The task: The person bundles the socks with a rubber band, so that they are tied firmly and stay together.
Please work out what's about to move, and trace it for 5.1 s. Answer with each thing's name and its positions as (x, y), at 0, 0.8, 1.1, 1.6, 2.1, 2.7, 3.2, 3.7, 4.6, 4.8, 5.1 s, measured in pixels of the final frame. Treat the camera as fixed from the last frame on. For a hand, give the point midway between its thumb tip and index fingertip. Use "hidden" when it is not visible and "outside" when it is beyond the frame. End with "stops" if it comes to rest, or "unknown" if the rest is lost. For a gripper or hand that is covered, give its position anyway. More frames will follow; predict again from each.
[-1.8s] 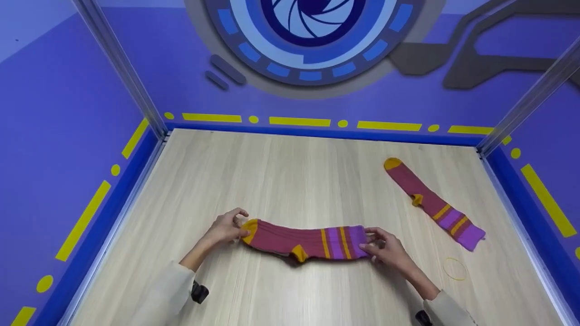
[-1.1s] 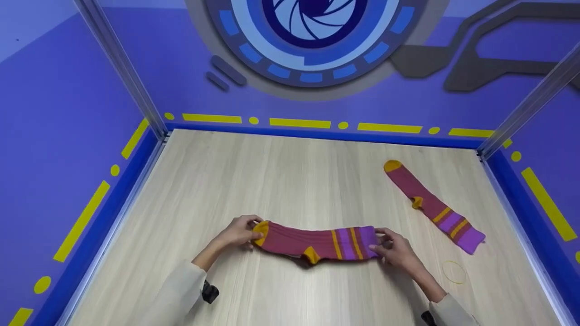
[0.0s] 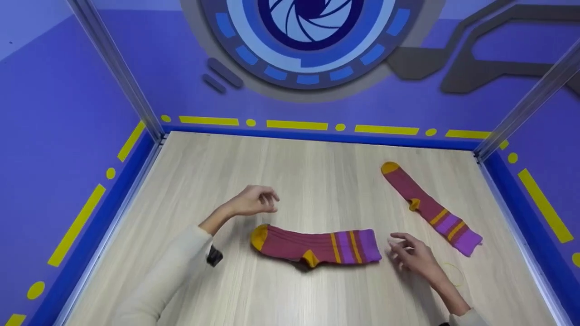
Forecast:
maroon sock with purple striped cuff: (427, 206) (427, 206) (428, 206) (428, 205) (412, 205) (362, 200) (337, 207) (336, 208) (331, 200) (329, 206) (328, 219)
left hand: (281, 210) (379, 183) (397, 188) (399, 187) (377, 185) (326, 191) (292, 202) (287, 200) (275, 184) (271, 187) (266, 200)
right hand: (392, 242) (470, 236) (469, 240) (474, 246) (462, 235) (411, 221) (389, 220) (387, 221) (391, 211) (390, 214) (392, 225)

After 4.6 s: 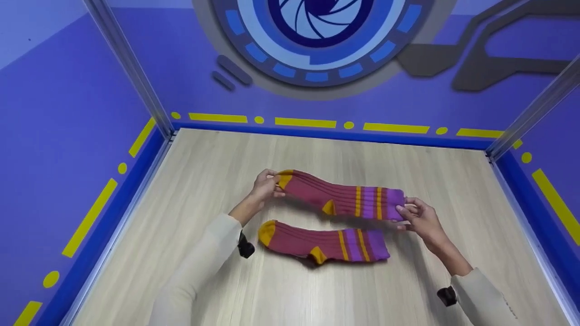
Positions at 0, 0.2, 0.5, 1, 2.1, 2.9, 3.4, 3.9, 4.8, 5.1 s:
maroon sock with purple striped cuff: (323, 244) (323, 244) (323, 244) (323, 244) (317, 255) (318, 239) hidden hidden hidden hidden
maroon sock with purple striped cuff: (339, 198) (336, 204) (336, 217) (324, 243) (324, 243) (323, 224) (323, 224) (330, 230) (326, 235) (326, 235)
left hand: (283, 181) (279, 184) (273, 197) (265, 228) (274, 234) (275, 217) (309, 204) (352, 225) stops
right hand: (399, 210) (399, 213) (401, 224) (385, 248) (381, 241) (379, 223) (373, 226) (371, 227) (386, 223) (432, 245)

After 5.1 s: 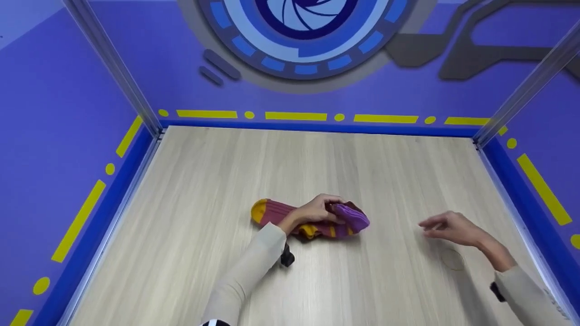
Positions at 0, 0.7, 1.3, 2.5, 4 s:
yellow rubber band: (452, 260) (453, 259) (427, 253) (399, 219) (349, 212)
right hand: (424, 232) (452, 253) (428, 246) (395, 214) (353, 216)

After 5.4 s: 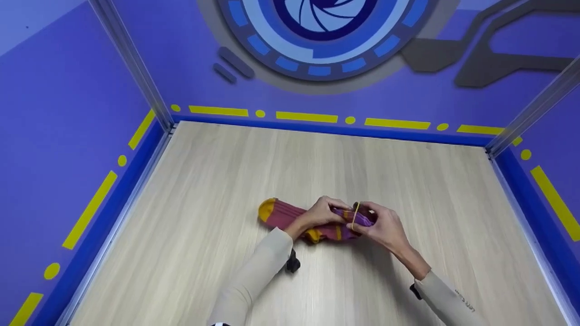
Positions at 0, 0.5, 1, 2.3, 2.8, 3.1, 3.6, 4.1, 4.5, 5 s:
yellow rubber band: (355, 216) (352, 220) (355, 224) (349, 228) (352, 230) (355, 232) (353, 236) (352, 226) stops
left hand: (353, 218) (353, 220) (351, 217) (342, 220) (353, 218) (356, 231) (350, 245) (345, 225) (319, 224) (280, 222)
right hand: (357, 218) (355, 223) (358, 222) (365, 220) (366, 217) (367, 217) (372, 215) (372, 217) (379, 216) (390, 228)

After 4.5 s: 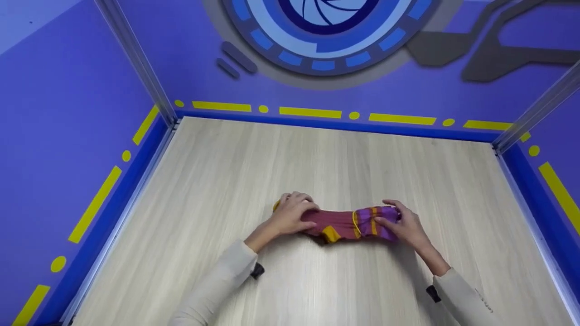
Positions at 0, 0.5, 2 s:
left hand: (322, 220) (283, 218) (302, 209)
right hand: (383, 212) (394, 224) (367, 220)

